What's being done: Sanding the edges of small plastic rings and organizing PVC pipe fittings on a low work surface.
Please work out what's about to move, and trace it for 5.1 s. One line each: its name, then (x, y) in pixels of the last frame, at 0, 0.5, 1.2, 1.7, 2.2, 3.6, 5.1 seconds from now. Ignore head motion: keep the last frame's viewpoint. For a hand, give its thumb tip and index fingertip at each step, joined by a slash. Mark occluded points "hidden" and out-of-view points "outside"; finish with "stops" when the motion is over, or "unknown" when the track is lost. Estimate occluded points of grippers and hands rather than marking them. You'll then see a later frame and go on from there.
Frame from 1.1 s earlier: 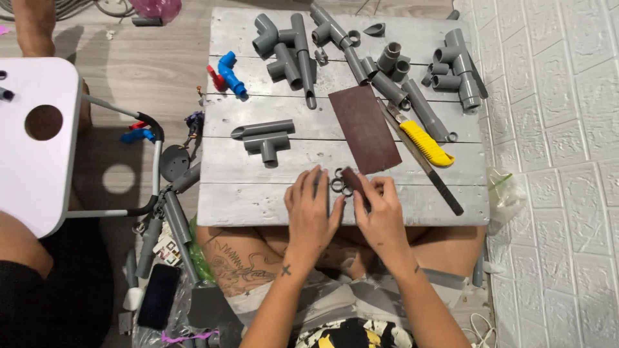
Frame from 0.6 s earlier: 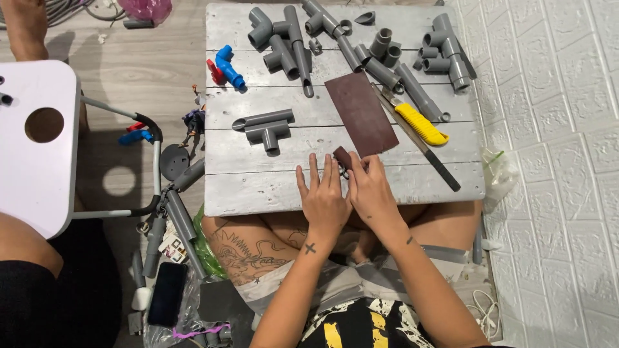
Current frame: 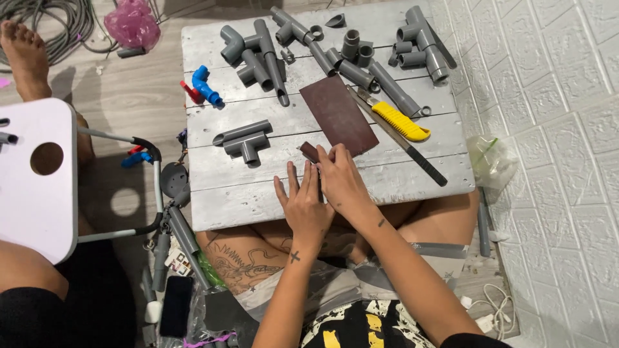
cluster of small gray plastic rings: (326, 162) (334, 149) (318, 64) (317, 62) (318, 63) (323, 65) (326, 130)
short pipe wrapped in brown sandpaper: (312, 154) (355, 132) (324, 63) (323, 60) (339, 62) (360, 70) hidden
left hand: (327, 186)/(314, 164) (345, 164)/(326, 144) (329, 80)/(314, 57) (329, 80)/(312, 53) (322, 75)/(319, 57) (324, 81)/(310, 49) (331, 151)/(317, 116)
right hand: (318, 165)/(318, 147) (359, 142)/(351, 127) (333, 70)/(322, 62) (332, 66)/(316, 64) (342, 66)/(331, 51) (332, 74)/(323, 61) (379, 104)/(378, 103)

